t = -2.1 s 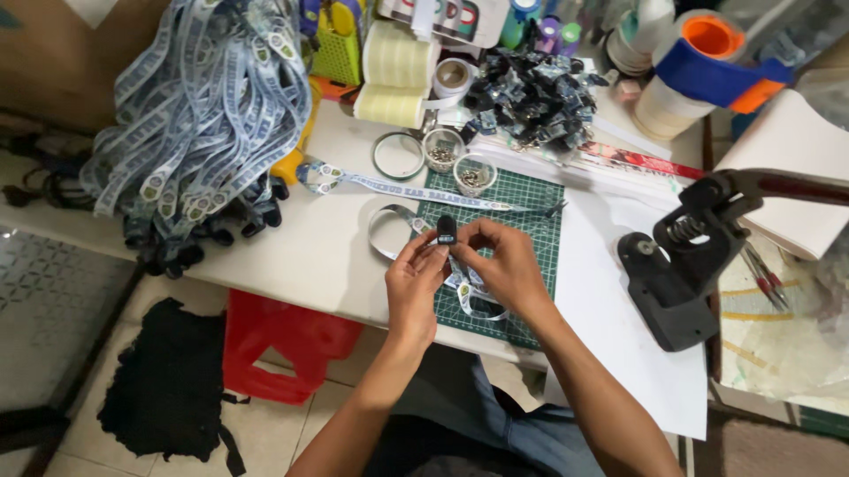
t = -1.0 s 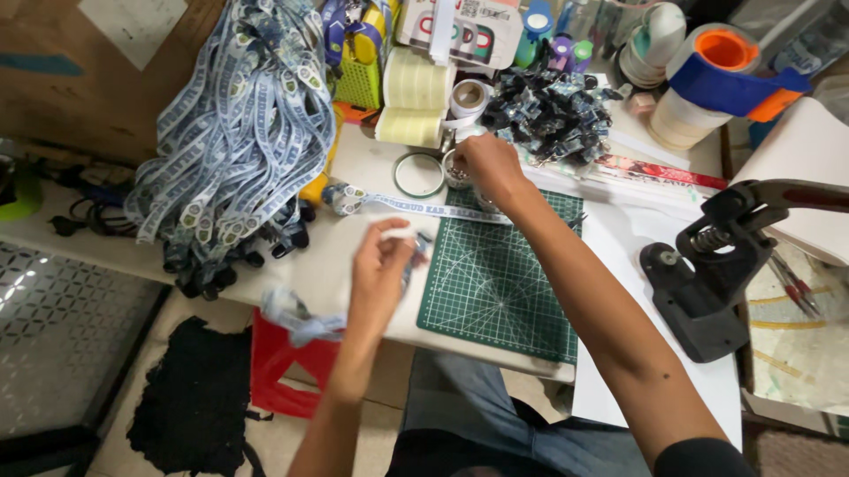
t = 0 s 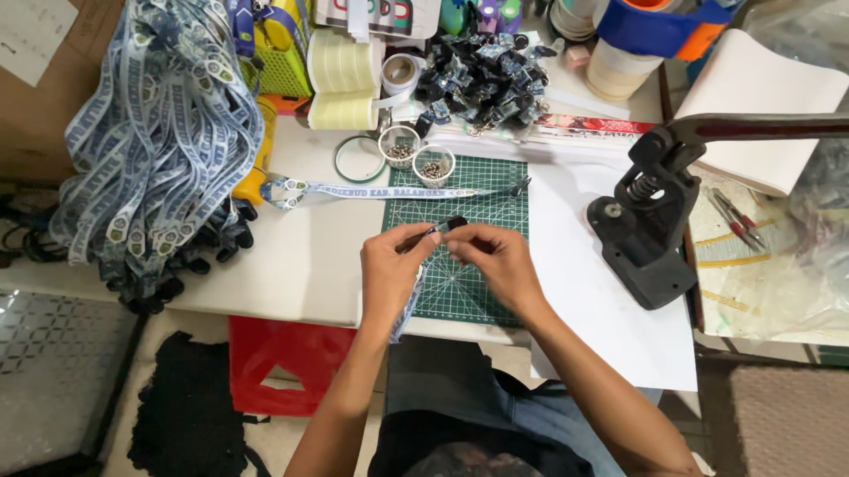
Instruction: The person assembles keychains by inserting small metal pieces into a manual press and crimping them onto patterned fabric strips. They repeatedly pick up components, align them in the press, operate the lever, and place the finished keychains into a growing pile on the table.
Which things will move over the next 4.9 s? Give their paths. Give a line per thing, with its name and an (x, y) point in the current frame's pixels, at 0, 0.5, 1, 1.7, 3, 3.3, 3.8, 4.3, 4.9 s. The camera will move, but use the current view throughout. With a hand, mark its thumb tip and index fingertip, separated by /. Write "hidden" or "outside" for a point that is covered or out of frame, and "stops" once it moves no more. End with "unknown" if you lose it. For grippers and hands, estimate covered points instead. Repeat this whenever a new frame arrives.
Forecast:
blue patterned lanyard with black buckle: (414, 285) (421, 288) (441, 243) (443, 264) (542, 286) (545, 286) (537, 290) (527, 305) (529, 315)
left hand: (435, 236)/(434, 225) (441, 239)/(446, 229) (442, 241)/(443, 233) (474, 187)/(480, 185) (612, 195)/(608, 195) (615, 208)/(603, 205) (585, 205)/(586, 200) (617, 223)/(616, 207) (619, 228)/(617, 212)
right hand: (453, 248)/(445, 242) (459, 242)/(453, 235) (457, 241)/(455, 240) (727, 235)/(709, 221) (649, 198)/(645, 191) (644, 196)/(645, 191) (640, 202)/(649, 203) (640, 197)/(637, 194) outside

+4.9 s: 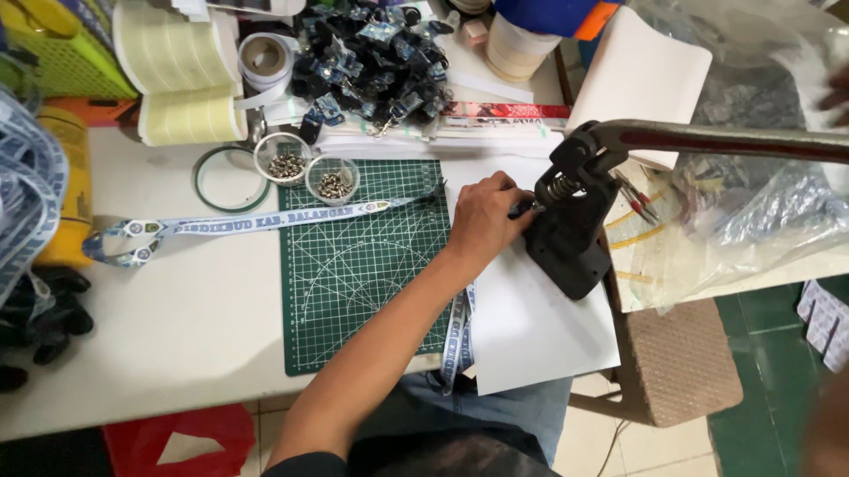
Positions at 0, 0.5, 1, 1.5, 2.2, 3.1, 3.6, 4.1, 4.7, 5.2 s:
blue patterned lanyard with black buckle: (460, 318) (456, 328) (462, 277) (462, 277) (459, 305) (456, 312) (421, 346) (304, 230) (238, 253) (238, 253)
black hand press with lever: (576, 196) (577, 196) (610, 178) (575, 199) (585, 199) (565, 217) stops
left hand: (533, 214)/(529, 199) (529, 219)/(527, 204) (624, 216)/(624, 200) (739, 362)/(756, 272) (513, 193)/(504, 171) (455, 201)/(456, 194) (425, 300)/(431, 280) (164, 240)/(167, 215) (18, 245)/outside outside
right hand: (763, 139)/(733, 120) (710, 229)/(701, 232) (680, 220)/(694, 217) (656, 269)/(674, 264) (704, 81)/(725, 39) (725, 142)/(742, 113) (462, 264)/(456, 244) (444, 178)/(441, 162) (348, 163)/(343, 162) (339, 153)/(337, 152)

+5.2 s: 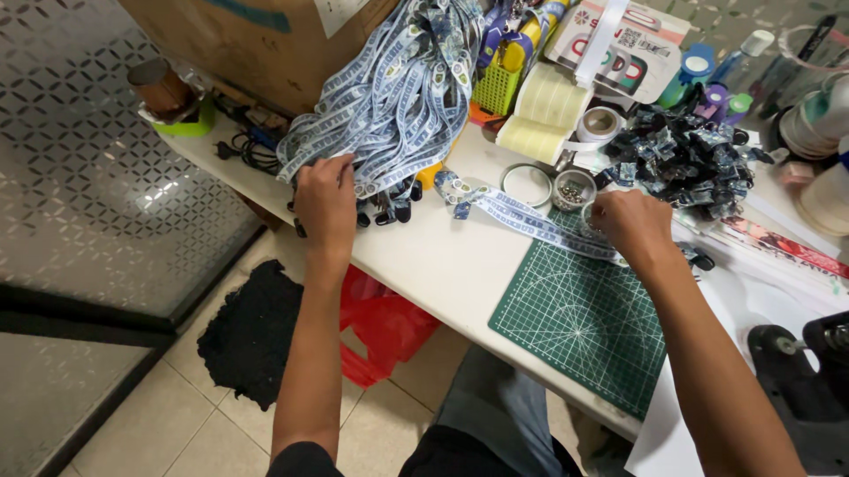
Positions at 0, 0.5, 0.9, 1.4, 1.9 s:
blue patterned lanyard with black buckle: hidden hidden (358, 153) (468, 120) (425, 144)
left hand: (347, 167)/(347, 156) (356, 207)/(343, 195) (360, 152)/(355, 140) (467, 131)/(473, 116) (398, 172)/(352, 119)
right hand: (601, 218)/(598, 217) (619, 223)/(624, 218) (628, 254)/(622, 242) (537, 250)/(539, 227) (472, 167)/(464, 188)

